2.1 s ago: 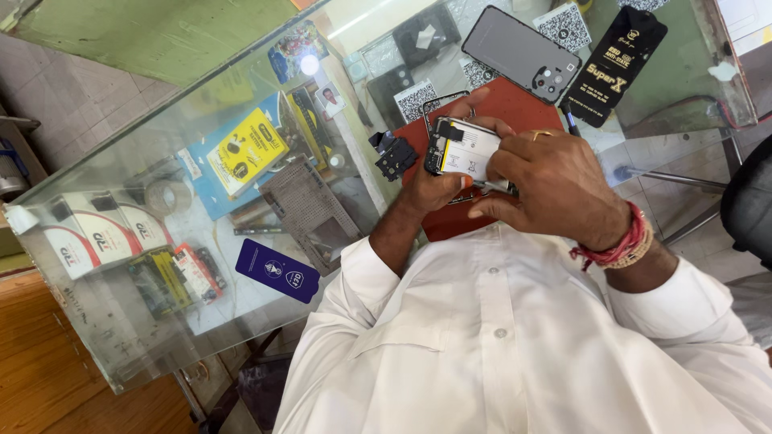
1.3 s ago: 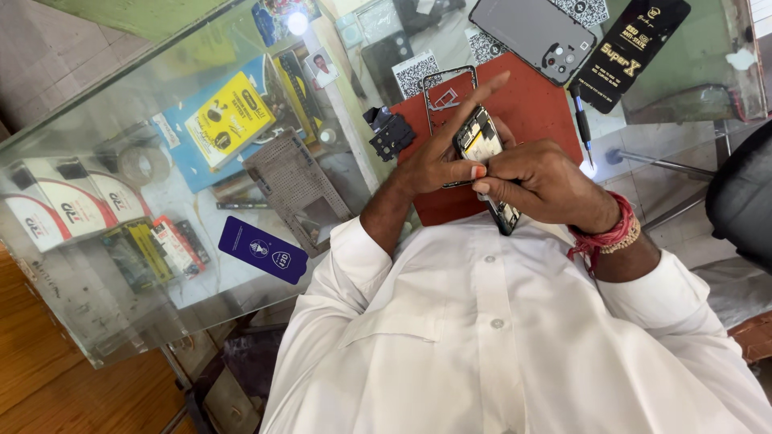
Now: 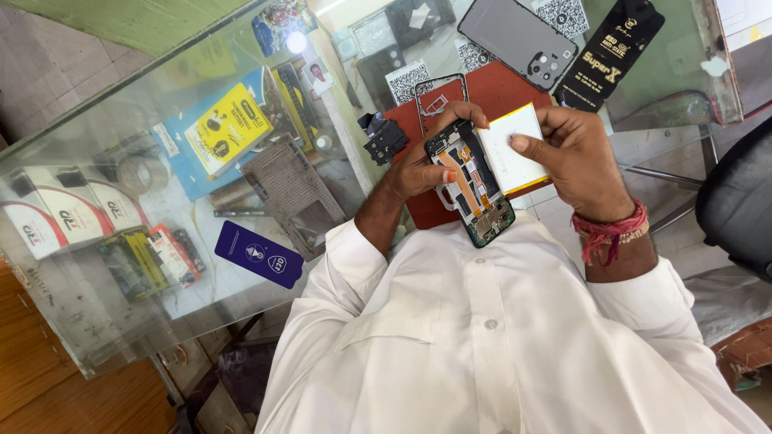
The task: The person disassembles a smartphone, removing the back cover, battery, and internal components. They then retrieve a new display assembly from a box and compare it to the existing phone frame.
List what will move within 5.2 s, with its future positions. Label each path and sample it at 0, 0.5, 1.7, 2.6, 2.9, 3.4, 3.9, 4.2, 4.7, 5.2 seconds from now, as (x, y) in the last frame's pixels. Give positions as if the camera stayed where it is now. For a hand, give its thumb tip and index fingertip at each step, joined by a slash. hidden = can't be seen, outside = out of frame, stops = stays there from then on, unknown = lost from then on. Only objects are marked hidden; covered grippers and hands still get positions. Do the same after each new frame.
opened smartphone chassis: (469, 183) (468, 183) (362, 198) (366, 210) (401, 213) (504, 188) (525, 153) (509, 149) (494, 147) (497, 150)
white battery with yellow edge: (515, 149) (520, 157) (558, 51) stops
hollow black phone rim frame: (443, 106) (443, 106) (443, 106) (520, 86) (571, 32) (592, 45) stops
left hand: (450, 176)/(482, 121) (448, 179)/(472, 126) (348, 225)/(310, 178) (368, 241)/(326, 197) (413, 242)/(359, 208) (533, 227)/(463, 196) (517, 187)/(476, 155) (500, 165)/(482, 149) (484, 161)/(469, 157) (517, 194)/(514, 173)
right hand: (512, 141)/(509, 124) (528, 147)/(515, 137) (515, 108)/(528, 103) (557, 87)/(570, 89) (607, 24)/(618, 27) (553, 157)/(532, 156) (533, 107)/(522, 107) (512, 106)/(513, 101) (518, 133)/(517, 110) (529, 133)/(532, 118)

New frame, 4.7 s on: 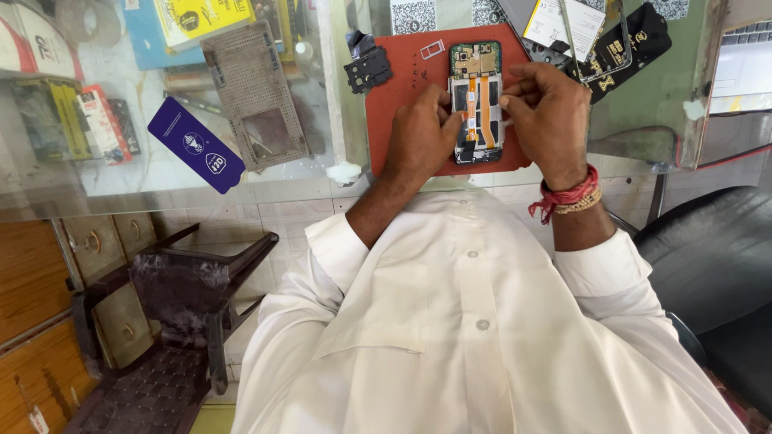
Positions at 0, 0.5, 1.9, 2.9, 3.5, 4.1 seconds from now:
opened smartphone chassis: (476, 102) (479, 104) (497, 108) (497, 108) (491, 85) (463, 107)
left hand: (461, 116)/(448, 107) (482, 159)/(487, 135) (478, 161)/(479, 117) (478, 155)/(474, 119) (328, 248)/(324, 237) (331, 258)/(323, 226)
right hand: (505, 97)/(513, 71) (516, 100)/(526, 83) (498, 153)/(505, 126) (499, 139)/(513, 117) (472, 115)/(531, 76) (463, 124)/(535, 94)

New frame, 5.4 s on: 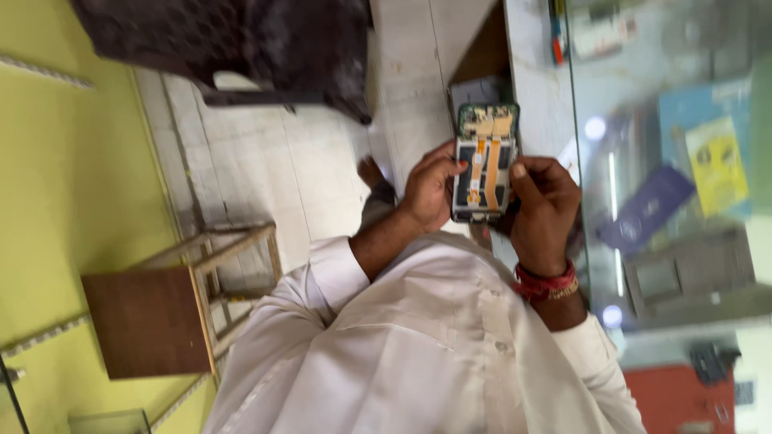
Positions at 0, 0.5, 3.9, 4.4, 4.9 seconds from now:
opened smartphone chassis: (485, 163) outside outside outside outside
left hand: (459, 164)/(483, 143) outside outside outside outside
right hand: (516, 166)/(515, 164) outside unknown

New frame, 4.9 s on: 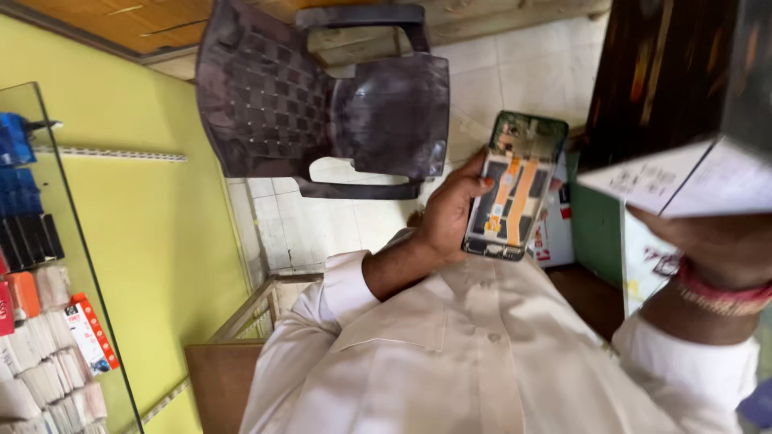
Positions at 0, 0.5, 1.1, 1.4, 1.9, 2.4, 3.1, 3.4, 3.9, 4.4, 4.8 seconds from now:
opened smartphone chassis: (515, 186) outside outside outside outside outside outside outside stops
black Gorilla Display box: (682, 102) outside outside outside hidden hidden hidden outside outside outside outside
left hand: (484, 186)/(520, 155) outside outside outside outside outside outside outside outside outside outside
right hand: (581, 182)/(757, 195) outside unknown

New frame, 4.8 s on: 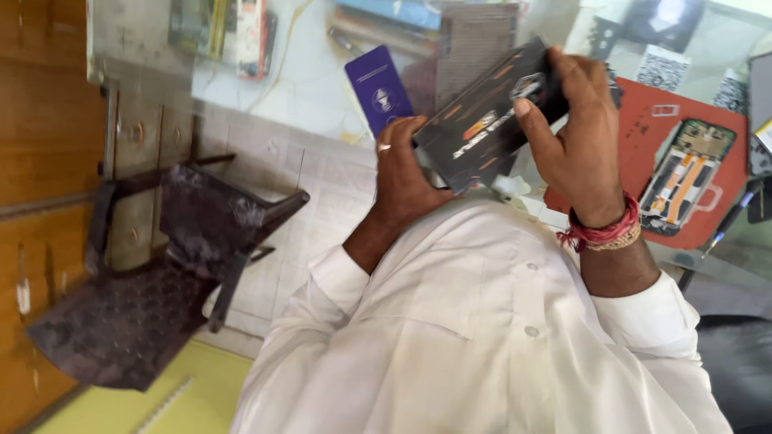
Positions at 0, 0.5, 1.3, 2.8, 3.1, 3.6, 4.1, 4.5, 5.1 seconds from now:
black Gorilla Display box: (492, 118) (495, 91) (474, 92) (459, 88) (455, 86) (457, 95) (467, 97) (468, 97) (463, 101)
red and white WDHD+ combo sleeve: hidden hidden hidden hidden hidden hidden (478, 75) (496, 59) (485, 61)
left hand: (469, 184)/(418, 118) (476, 170)/(415, 111) (444, 88)/(443, 78) (399, 42)/(385, 3) (395, 70)/outside (410, 87)/(395, 17) (423, 99)/(412, 22) (410, 87)/(399, 9) (400, 85)/(383, 19)
right hand: (523, 103)/(557, 54) (516, 36)/(562, 14) (493, 147)/(512, 117) (505, 144)/(545, 87) (517, 127)/(530, 93) (498, 105)/(505, 101) (492, 102)/(505, 101) (546, 60)/(555, 71) (522, 74)/(534, 76)

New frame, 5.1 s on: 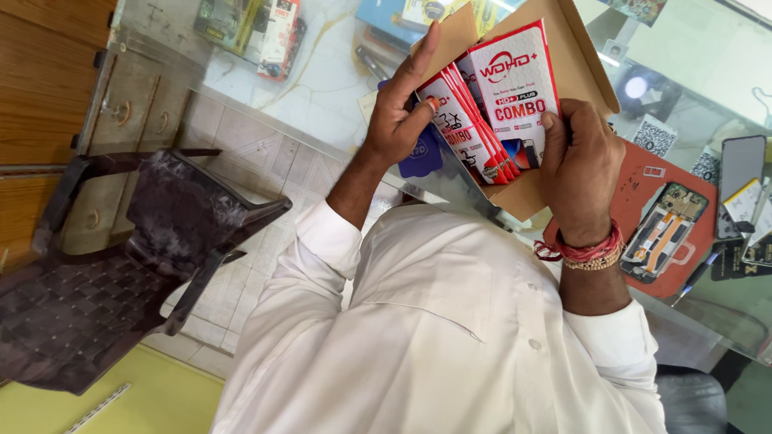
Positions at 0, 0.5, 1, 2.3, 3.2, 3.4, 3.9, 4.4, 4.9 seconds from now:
black Gorilla Display box: (482, 127) (477, 123) (543, 82) stops
red and white WDHD+ combo sleeve: (516, 94) (673, 118) (696, 205) (645, 237) (648, 254) (656, 248) (607, 183) (624, 185) (554, 87)
black replacement display panel: hidden hidden hidden hidden hidden (713, 263) (750, 248) (717, 261) (729, 287)
left hand: (430, 102)/(430, 38) (405, 100)/(388, 54) (550, 204)/(566, 174) (616, 256)/(670, 204) (621, 271)/(705, 230) (616, 264)/(700, 212) (580, 215)/(630, 140) (607, 189)/(619, 134) (522, 53)/(564, 42)
right hand: (548, 112)/(558, 116) (672, 147)/(659, 141) (692, 237)/(691, 225) outside (670, 279)/(674, 271) (728, 272)/(723, 279) outside outside/(754, 269) outside/(733, 259)

